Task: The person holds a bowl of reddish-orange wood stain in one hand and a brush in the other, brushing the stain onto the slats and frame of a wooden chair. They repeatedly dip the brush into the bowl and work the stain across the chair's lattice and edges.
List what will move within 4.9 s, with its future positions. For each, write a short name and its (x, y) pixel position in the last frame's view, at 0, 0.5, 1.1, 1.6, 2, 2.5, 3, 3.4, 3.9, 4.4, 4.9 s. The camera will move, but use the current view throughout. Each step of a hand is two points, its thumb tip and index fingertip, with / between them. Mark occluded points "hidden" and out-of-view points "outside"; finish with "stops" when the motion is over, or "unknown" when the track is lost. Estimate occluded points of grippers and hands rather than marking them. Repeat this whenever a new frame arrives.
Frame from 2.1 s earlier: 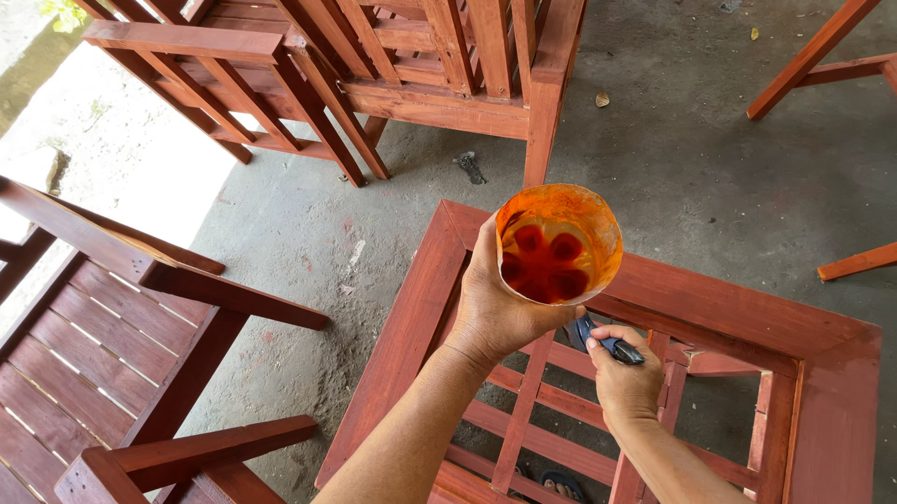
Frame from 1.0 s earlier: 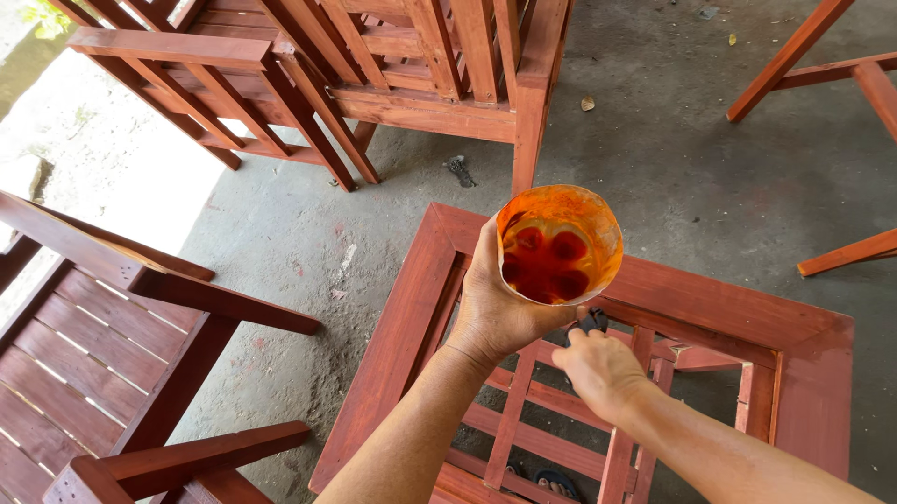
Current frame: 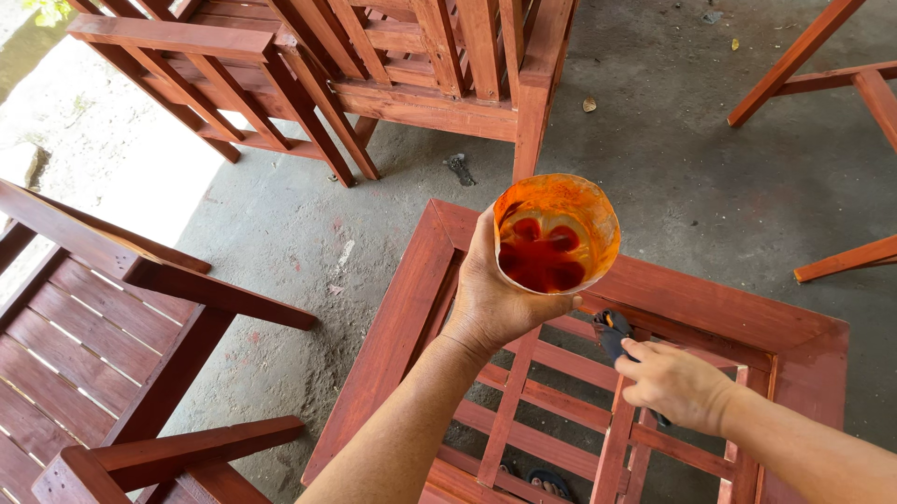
orange-stained plastic cup: (555, 235) (572, 237) (555, 246) (559, 239) (558, 246) (541, 247) (543, 243) (533, 239) (533, 237) (535, 238) (533, 231)
dark blue paintbrush: (625, 357) (606, 350) (608, 330) (601, 310) (540, 374) (585, 346) (600, 365) (547, 347) (552, 356) (526, 423) (551, 420)
left hand: (579, 299)/(518, 198) (598, 304)/(534, 200) (584, 312)/(520, 210) (590, 302)/(523, 202) (582, 309)/(521, 211) (573, 308)/(507, 213) (566, 307)/(503, 211) (567, 301)/(494, 207) (562, 302)/(496, 203) (565, 308)/(499, 205) (561, 304)/(492, 193)
right hand: (643, 399)/(648, 400) (618, 383)/(605, 378) (626, 343)/(615, 341) (588, 319)/(589, 310) (549, 387)/(550, 378) (591, 352)/(584, 340) (600, 366)/(591, 356) (555, 352)/(555, 340) (564, 374)/(557, 368) (539, 452)/(530, 441) (554, 478)/(560, 465)

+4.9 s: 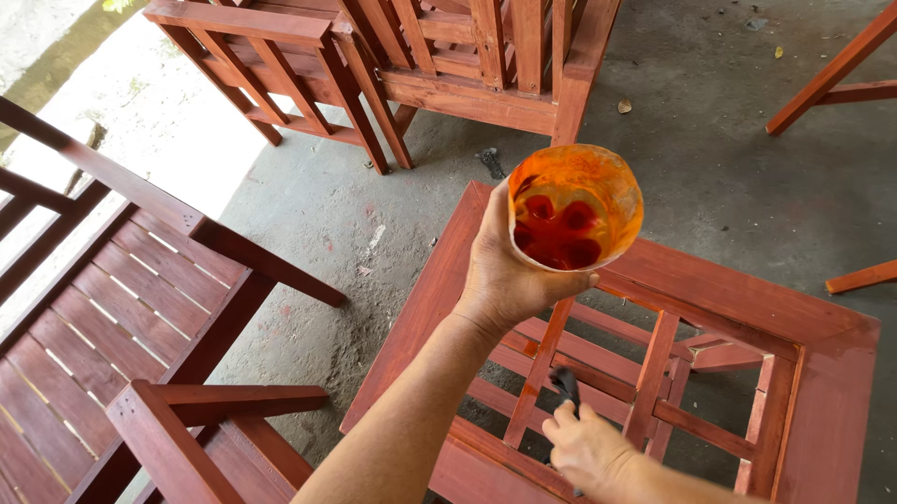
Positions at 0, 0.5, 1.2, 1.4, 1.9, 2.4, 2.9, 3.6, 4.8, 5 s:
orange-stained plastic cup: (573, 209) (570, 206) (572, 214) (555, 219) (539, 246) (563, 253) (540, 250) (535, 263) stops
dark blue paintbrush: (569, 406) (588, 417) (558, 402) (578, 381) (698, 237) (603, 267) (712, 229) (630, 381) (590, 398) (565, 385)
left hand: (595, 278)/(535, 173) (589, 276)/(529, 163) (588, 284)/(534, 172) (580, 276)/(515, 182) (566, 283)/(507, 211) (575, 306)/(533, 216) (556, 295)/(504, 216) (552, 315)/(501, 233) stops
right hand: (569, 460)/(575, 449) (567, 446)/(568, 440) (561, 443)/(551, 440) (589, 413)/(569, 398) (694, 258)/(701, 245) (609, 293)/(598, 287) (742, 239)/(758, 227) (626, 384)/(633, 378) (572, 407)/(564, 406) (569, 388)/(563, 386)

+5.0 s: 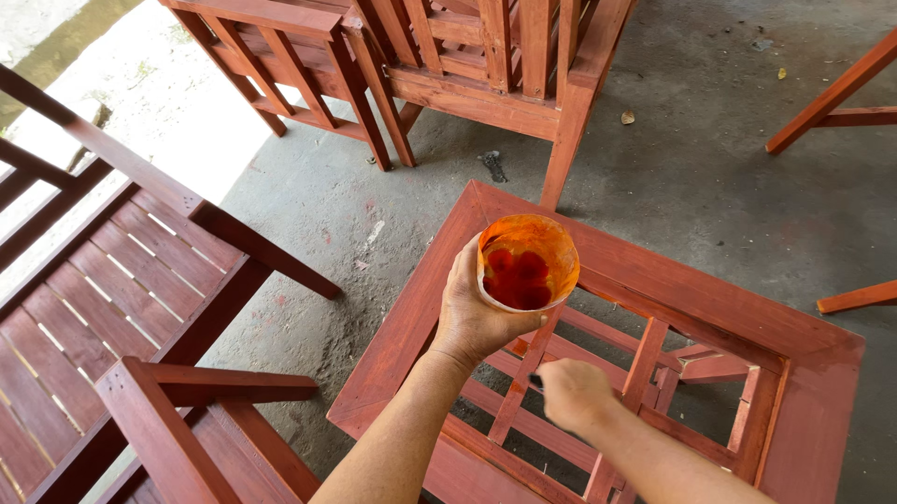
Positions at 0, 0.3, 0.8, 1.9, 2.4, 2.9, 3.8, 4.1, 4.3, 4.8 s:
orange-stained plastic cup: (527, 263) (526, 267) (532, 259) (542, 257) (544, 263) (542, 266) (540, 260) (539, 266) (549, 265) (552, 267)
dark blue paintbrush: (554, 388) (571, 420) (581, 437) (565, 439) (540, 423) (551, 408) (552, 406) (553, 405) (566, 419) (583, 437)
left hand: (544, 317)/(497, 235) (543, 321)/(493, 235) (547, 315)/(499, 227) (556, 317)/(503, 224) (557, 323)/(507, 229) (555, 326)/(504, 233) (554, 321)/(498, 228) (552, 328)/(501, 234) (561, 328)/(510, 234) (565, 331)/(518, 232)
right hand: (557, 392)/(551, 389) (563, 403)/(568, 399) (575, 420)/(586, 421) (556, 420)/(568, 417) (534, 409)/(541, 413) (558, 385)/(560, 399) (549, 381)/(554, 391) (556, 382)/(558, 395) (562, 399)/(566, 407) (590, 426)/(583, 418)

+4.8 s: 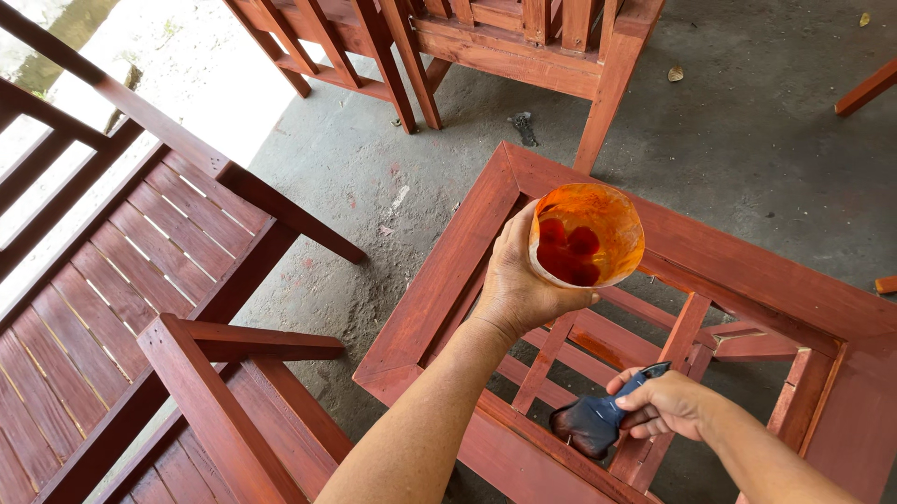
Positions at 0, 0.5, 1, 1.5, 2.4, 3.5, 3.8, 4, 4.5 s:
orange-stained plastic cup: (586, 237) (585, 237) (605, 229) (598, 230) (602, 226) (611, 224) (599, 221) (606, 222) (614, 222)
dark blue paintbrush: (607, 409) (601, 388) (590, 412) (619, 422) (613, 424) (559, 404) (567, 407) (571, 388) (559, 417)
left hand: (597, 304)/(551, 198) (592, 302)/(547, 201) (609, 295)/(568, 191) (604, 296)/(562, 193) (607, 297)/(567, 183) (616, 296)/(574, 182) (607, 291)/(558, 179) (614, 294)/(571, 181) (622, 295)/(578, 180)
right hand: (614, 399)/(607, 390) (605, 390)/(593, 379) (595, 413)/(583, 398) (625, 403)/(624, 413) (629, 437)/(619, 425) (569, 413)/(564, 400) (569, 419)/(567, 408) (573, 399)/(569, 385) (568, 437)/(560, 423)

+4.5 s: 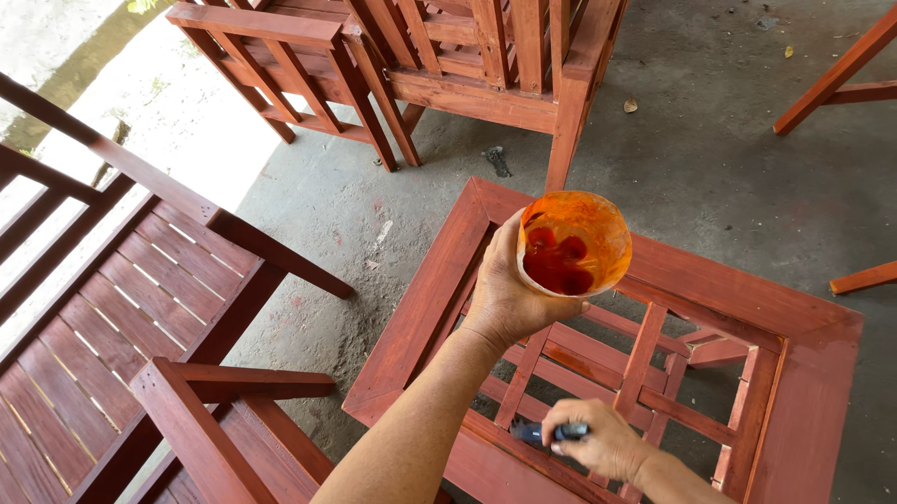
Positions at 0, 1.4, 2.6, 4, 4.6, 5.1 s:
orange-stained plastic cup: (573, 244) (620, 248) (619, 252) (611, 251) (608, 254) (602, 259)
dark blue paintbrush: (547, 434) (681, 346) (705, 339) (675, 367) (707, 377) (698, 388)
left hand: (586, 309)/(539, 208) (625, 315)/(584, 206) (625, 315)/(592, 212) (621, 312)/(579, 212) (619, 320)/(576, 216) (613, 325)/(567, 221)
right hand: (557, 454)/(548, 440) (674, 365)/(680, 351) (708, 330)/(716, 327) (670, 368)/(666, 359) (697, 368)/(688, 356) (692, 378)/(683, 379)

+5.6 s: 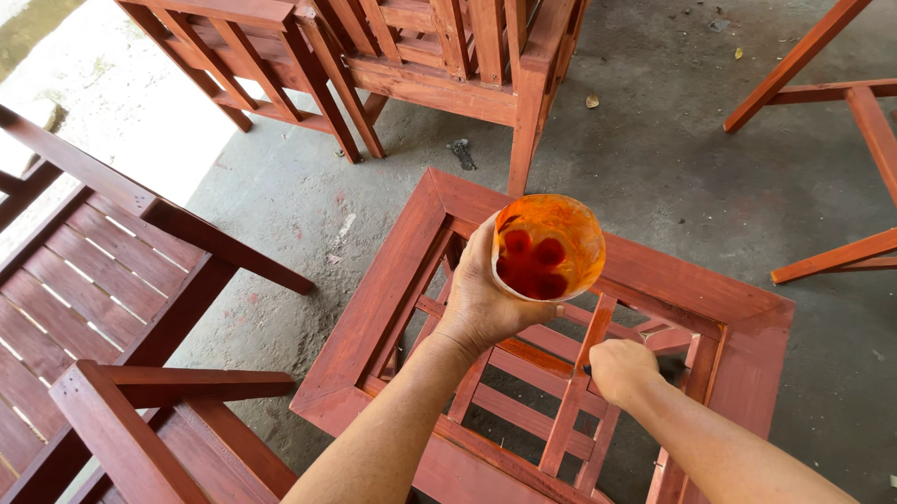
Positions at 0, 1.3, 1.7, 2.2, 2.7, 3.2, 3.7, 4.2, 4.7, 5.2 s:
orange-stained plastic cup: (548, 249) (552, 251) (565, 251) (561, 251) (572, 251) (564, 246) (567, 250) (576, 253) (579, 256) (586, 257)
dark blue paintbrush: (631, 370) (633, 363) (663, 361) (664, 329) (691, 321) (662, 344) (666, 347) (659, 341) (637, 351) (619, 339)
left hand: (562, 314)/(516, 210) (566, 314)/(520, 212) (580, 314)/(535, 211) (575, 315)/(526, 216) (586, 320)/(540, 213) (578, 309)/(533, 208) (581, 317)/(531, 214) (590, 314)/(542, 212) (594, 312)/(547, 217) (601, 317)/(556, 218)
right hand: (613, 374)/(610, 373) (624, 374)/(622, 370) (650, 348)/(647, 339) (655, 321)/(647, 312) (684, 308)/(680, 302) (643, 348)/(625, 348) (637, 358)/(624, 358) (631, 355)/(625, 354) (624, 357)/(620, 356) (621, 381)/(612, 382)

